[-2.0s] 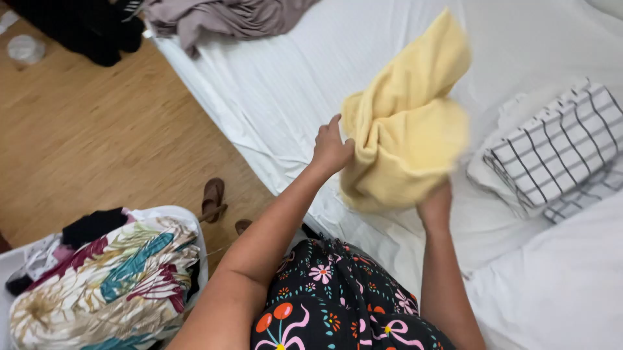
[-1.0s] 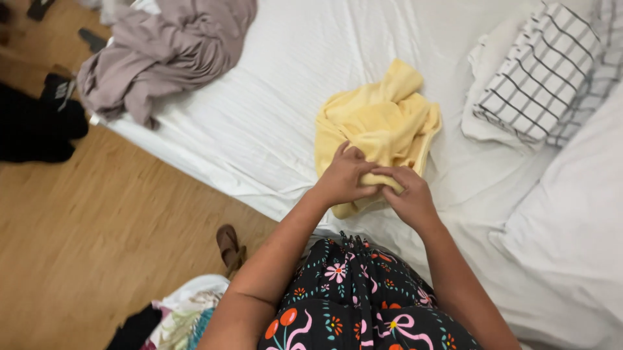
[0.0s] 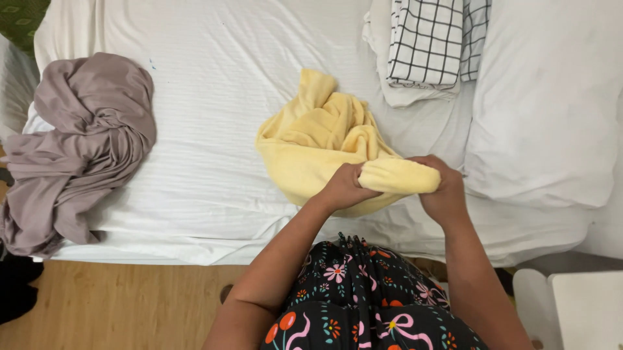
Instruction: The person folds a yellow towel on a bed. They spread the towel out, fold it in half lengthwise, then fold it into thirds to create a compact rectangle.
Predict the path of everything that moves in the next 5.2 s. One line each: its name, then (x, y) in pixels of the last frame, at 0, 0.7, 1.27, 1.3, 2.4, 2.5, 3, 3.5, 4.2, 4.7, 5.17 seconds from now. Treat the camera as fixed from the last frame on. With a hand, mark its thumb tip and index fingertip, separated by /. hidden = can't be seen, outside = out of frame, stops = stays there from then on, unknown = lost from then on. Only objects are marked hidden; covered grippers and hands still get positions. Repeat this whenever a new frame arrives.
yellow towel: (331, 144) (355, 133) (356, 134) (358, 133) (370, 155) (373, 153) (356, 175) (341, 45) (316, 128) (321, 126) (324, 133)
left hand: (382, 193)/(383, 171) (378, 168)/(373, 155) (374, 170)/(374, 156) (371, 168)/(373, 154) (347, 165)/(346, 148) (338, 159)/(334, 145) (310, 179)/(296, 175) (215, 48)/(203, 49) (308, 188)/(298, 188) (362, 221)/(357, 217) (302, 177)/(298, 181)
right hand: (412, 176)/(407, 163) (413, 168)/(431, 116) (428, 167)/(424, 146) (433, 166)/(428, 145) (490, 158)/(490, 144) (496, 153)/(498, 140) (433, 183)/(436, 181) outside (391, 195)/(390, 191) (353, 180)/(346, 169) (372, 193)/(355, 181)

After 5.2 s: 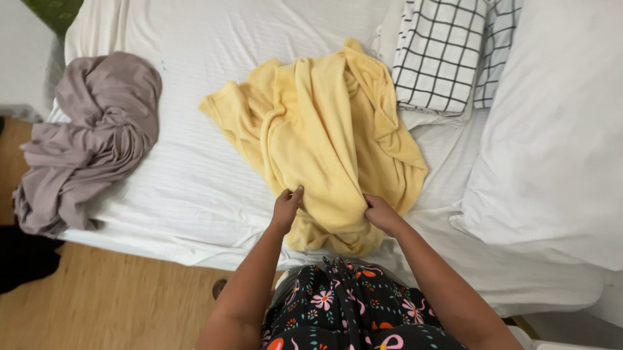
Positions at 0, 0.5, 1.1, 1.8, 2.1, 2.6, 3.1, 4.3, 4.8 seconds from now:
yellow towel: (326, 146) (338, 144) (383, 154) (341, 148) (338, 154) (343, 145) (345, 151) (344, 154) (324, 156)
left hand: (300, 188)/(298, 191) (390, 242)/(384, 235) (341, 203)/(346, 182) (365, 219)/(372, 200) (319, 225)/(316, 214) (321, 184)/(320, 180) (336, 184)/(341, 174) (284, 153)/(288, 146) (238, 143)/(207, 125)
right hand: (367, 214)/(352, 199) (374, 204)/(371, 203) (534, 178)/(516, 160) (361, 199)/(353, 190) (398, 203)/(397, 200) (356, 192)/(359, 164) (387, 188)/(379, 176) (400, 173)/(396, 165) (385, 191)/(386, 180)

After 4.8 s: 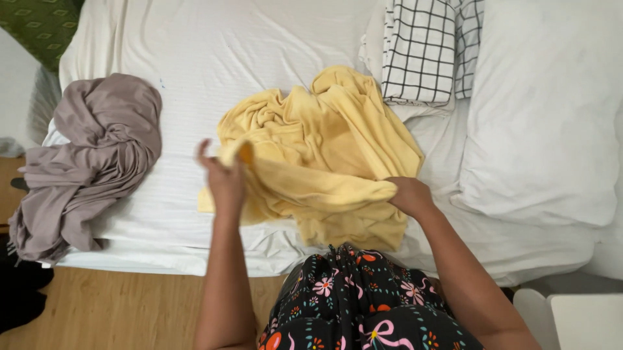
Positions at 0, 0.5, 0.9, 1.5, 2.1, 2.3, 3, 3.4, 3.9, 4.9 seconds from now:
yellow towel: (321, 163) (346, 161) (342, 155) (349, 145) (361, 149) (351, 156) (349, 151) (323, 151) (323, 146) (331, 153)
left hand: (238, 156)/(207, 141) (299, 170)/(300, 158) (325, 169)/(330, 155) (339, 170)/(345, 155) (354, 179)/(359, 149) (358, 186)/(376, 167) (344, 143)/(360, 117) (327, 209)/(342, 197) (333, 216)/(352, 200) (343, 186)/(346, 175)
right hand: (382, 193)/(382, 183) (522, 184)/(520, 181) (433, 200)/(431, 183) (393, 160)/(385, 148) (378, 163)/(368, 160) (407, 195)/(392, 191) (456, 197)/(459, 179) (405, 215)/(411, 213) (342, 173)/(337, 179) (400, 182)/(400, 176)

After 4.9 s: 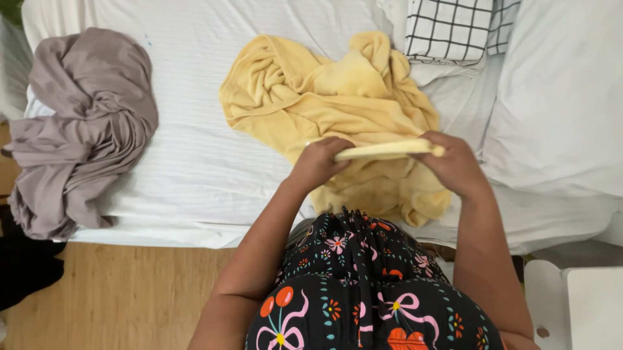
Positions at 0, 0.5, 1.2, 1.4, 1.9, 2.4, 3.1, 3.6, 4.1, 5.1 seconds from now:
yellow towel: (336, 124) (337, 127) (332, 117) (330, 117) (336, 118) (338, 113) (344, 120) (323, 127) (335, 107) (255, 76)
left hand: (349, 161)/(352, 148) (289, 125)/(293, 110) (362, 164)/(375, 151) (349, 160)/(357, 147) (346, 164)/(357, 151) (363, 163)/(356, 152) (324, 115)/(327, 94) (96, 121)/(99, 106) (359, 168)/(351, 138) (233, 137)/(229, 119)
right hand: (411, 155)/(411, 148) (472, 132)/(473, 122) (382, 148)/(384, 128) (389, 153)/(376, 131) (384, 149)/(385, 144) (375, 142)/(385, 123) (363, 153)/(371, 125) (459, 151)/(467, 151) (352, 145)/(347, 130) outside

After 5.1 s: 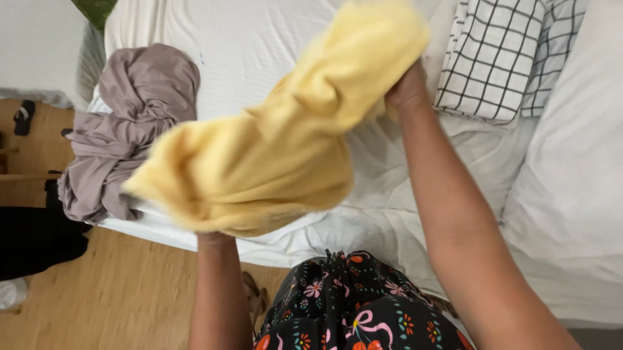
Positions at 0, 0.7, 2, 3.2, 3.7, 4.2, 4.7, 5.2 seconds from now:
yellow towel: (287, 136) (330, 103) (357, 142) (345, 143) (356, 116) (360, 104) (356, 135) (373, 150)
left hand: (256, 193)/(255, 169) (369, 212)/(371, 191) (263, 191)/(275, 187) (276, 257)/(264, 256) (317, 170)/(313, 166) (284, 215)/(273, 216) (286, 198)/(273, 194) (322, 203)/(319, 175)
right hand: (402, 37)/(384, 30) (378, 211)/(388, 160) (485, 214)/(472, 199) (465, 233)/(457, 231) (416, 173)/(415, 170) (447, 202)/(450, 205) (456, 239)/(464, 229) (486, 242)/(493, 229)

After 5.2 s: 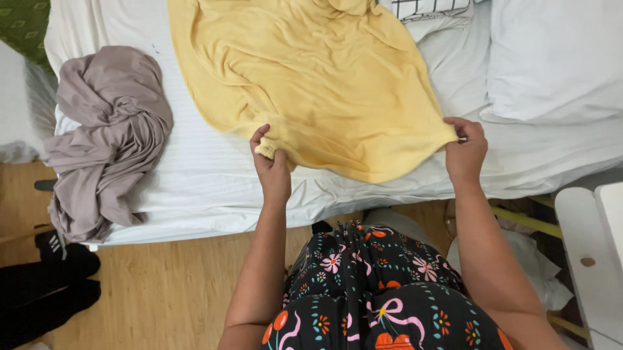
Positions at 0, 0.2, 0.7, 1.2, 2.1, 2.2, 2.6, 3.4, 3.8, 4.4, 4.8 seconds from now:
yellow towel: (311, 83) (311, 71) (311, 67) (308, 63) (269, 53) (267, 56) (257, 65) (267, 76) (276, 71) (282, 76) (291, 78)
left hand: (281, 152)/(267, 126) (296, 148)/(281, 125) (360, 146)/(339, 119) (352, 136)/(349, 120) (334, 138)/(320, 124) (331, 139)/(316, 125) (330, 142)/(315, 130) (318, 145)/(313, 129) (305, 138)/(303, 131) (334, 160)/(325, 143) (301, 144)/(291, 136)
right hand: (449, 135)/(450, 120) (418, 136)/(414, 116) (360, 138)/(350, 121) (368, 122)/(358, 109) (341, 150)/(334, 134) (341, 152)/(336, 135) (343, 154)/(346, 131) (332, 145)/(334, 122) (344, 137)/(344, 121) (340, 155)/(339, 143) (372, 135)/(375, 114)

